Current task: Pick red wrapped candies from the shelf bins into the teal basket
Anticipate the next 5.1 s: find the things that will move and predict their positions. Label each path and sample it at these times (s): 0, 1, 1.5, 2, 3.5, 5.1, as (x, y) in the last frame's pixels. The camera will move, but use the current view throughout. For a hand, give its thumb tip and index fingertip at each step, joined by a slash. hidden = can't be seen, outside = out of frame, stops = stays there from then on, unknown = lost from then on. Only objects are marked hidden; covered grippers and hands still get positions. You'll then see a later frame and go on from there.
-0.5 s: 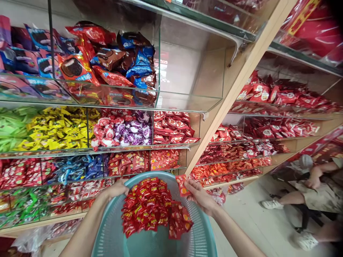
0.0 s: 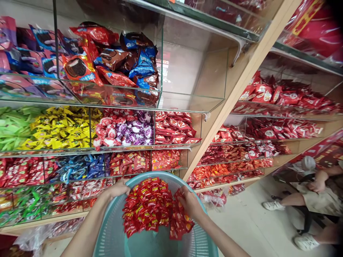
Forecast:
teal plastic basket: (155, 227) (154, 217) (156, 220) (154, 222) (155, 224) (155, 218)
red wrapped candy: hidden (170, 161) (173, 162) (168, 169) (187, 191) hidden
right hand: (182, 197)/(181, 192) (169, 160)/(169, 163) (176, 160)/(178, 162) (175, 172)/(173, 168) (192, 194)/(190, 194) (171, 167)/(175, 167)

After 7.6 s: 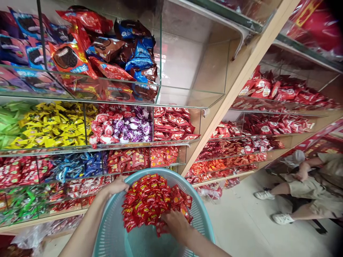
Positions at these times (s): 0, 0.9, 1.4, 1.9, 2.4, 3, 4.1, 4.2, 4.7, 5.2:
red wrapped candy: hidden hidden hidden hidden hidden (175, 193) (180, 184) (181, 188) (179, 199) hidden
right hand: (166, 226)/(164, 224) (189, 200)/(187, 199) (190, 199)/(186, 196) (183, 203)/(183, 199) (180, 207)/(179, 205) (177, 188)/(179, 182) (189, 181)/(190, 183) (189, 183)/(191, 184) (186, 195)/(185, 198) (183, 204)/(179, 196)

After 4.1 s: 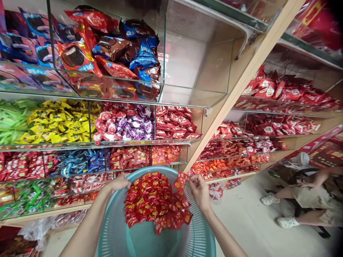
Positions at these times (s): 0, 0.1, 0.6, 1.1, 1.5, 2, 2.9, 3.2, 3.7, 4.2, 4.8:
red wrapped candy: (181, 182) (182, 186) (180, 197) hidden hidden hidden hidden hidden hidden hidden hidden
right hand: (190, 180)/(191, 181) (190, 181)/(192, 182) (187, 193)/(185, 196) (183, 201)/(179, 194) (180, 205)/(179, 193) (181, 207)/(177, 209) (178, 222)/(178, 227) (169, 219)/(169, 219) (169, 221)/(167, 220) (186, 201)/(184, 198) (186, 221)/(184, 208)

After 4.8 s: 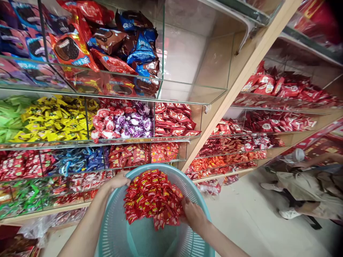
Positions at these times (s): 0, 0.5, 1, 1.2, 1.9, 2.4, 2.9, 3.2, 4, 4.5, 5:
teal plastic basket: (156, 221) (156, 221) (157, 219) (158, 219) (155, 217) (156, 221) (156, 222) (157, 220) (154, 213) (157, 219) (156, 219)
red wrapped candy: hidden hidden hidden hidden (155, 151) (178, 170) (179, 185) (179, 193) hidden hidden hidden
red wrapped candy: hidden hidden hidden hidden hidden hidden hidden hidden (163, 154) (177, 167) (178, 184)
right hand: (185, 217)/(183, 204) (189, 216)/(186, 212) (190, 206)/(184, 208) (177, 184)/(177, 183) (153, 151)/(157, 150) (181, 168)/(180, 168) unknown

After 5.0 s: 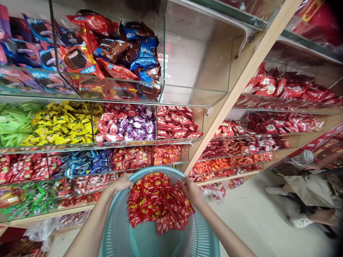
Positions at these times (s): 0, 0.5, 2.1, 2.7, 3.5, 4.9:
red wrapped candy: hidden hidden hidden (180, 194) (169, 199) hidden
right hand: (183, 184)/(183, 182) (181, 192)/(183, 189) unknown

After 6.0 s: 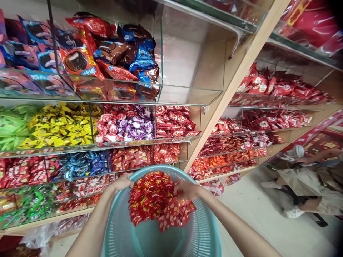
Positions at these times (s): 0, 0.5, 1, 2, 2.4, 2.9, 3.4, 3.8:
teal plastic basket: (161, 221) (161, 222) (162, 220) (161, 213) (161, 218) (161, 221) (161, 219) (160, 218)
red wrapped candy: hidden hidden hidden hidden (183, 175) (183, 187) (180, 194) hidden
right hand: (180, 199)/(174, 197) (178, 198)/(173, 199) (175, 211)/(170, 198) unknown

